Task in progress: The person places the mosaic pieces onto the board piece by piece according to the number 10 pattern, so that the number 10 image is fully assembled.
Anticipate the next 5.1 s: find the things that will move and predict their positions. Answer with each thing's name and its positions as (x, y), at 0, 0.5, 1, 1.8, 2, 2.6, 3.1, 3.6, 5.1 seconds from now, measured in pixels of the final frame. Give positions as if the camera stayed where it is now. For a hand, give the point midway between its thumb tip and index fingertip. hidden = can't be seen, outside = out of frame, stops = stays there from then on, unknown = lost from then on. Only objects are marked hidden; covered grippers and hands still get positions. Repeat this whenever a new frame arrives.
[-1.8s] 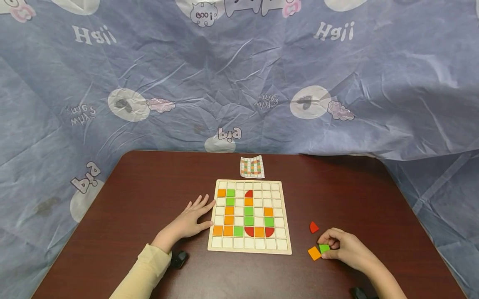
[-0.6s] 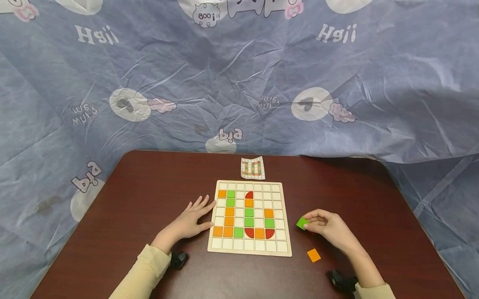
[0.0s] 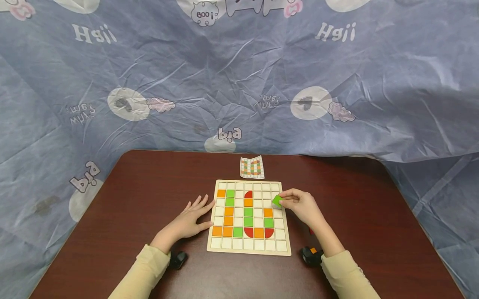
green square mosaic tile: (277, 200) (267, 200) (267, 203) stops
red quarter-circle mosaic tile: (313, 229) (313, 229) (313, 229) (313, 229) (313, 229) (313, 229) (312, 229) (313, 230) (299, 210)
right hand: (285, 200) (274, 198) (274, 201) (277, 201) (284, 198) (306, 214) (313, 228) (315, 231) (298, 213)

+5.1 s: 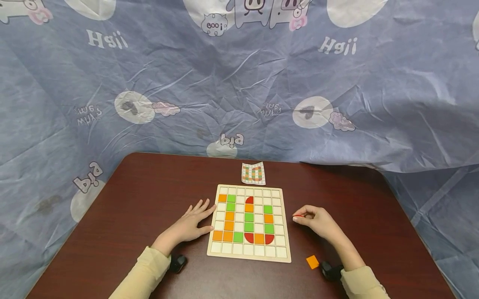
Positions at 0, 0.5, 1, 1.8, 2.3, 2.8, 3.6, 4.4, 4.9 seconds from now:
red quarter-circle mosaic tile: (299, 216) (283, 200) (270, 196) (267, 200) stops
right hand: (299, 218) (290, 201) (278, 197) (274, 201) (274, 204) (276, 203) (305, 225) (317, 260) (316, 264)

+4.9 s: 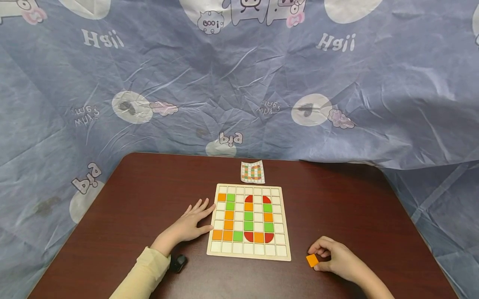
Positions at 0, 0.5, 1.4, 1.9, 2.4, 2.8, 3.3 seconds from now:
orange square mosaic tile: (312, 261) (312, 261) (292, 224) (273, 201) (261, 195) (259, 197) (258, 199)
right hand: (315, 262) (316, 264) (299, 224) (282, 201) (268, 194) (265, 195) (264, 198)

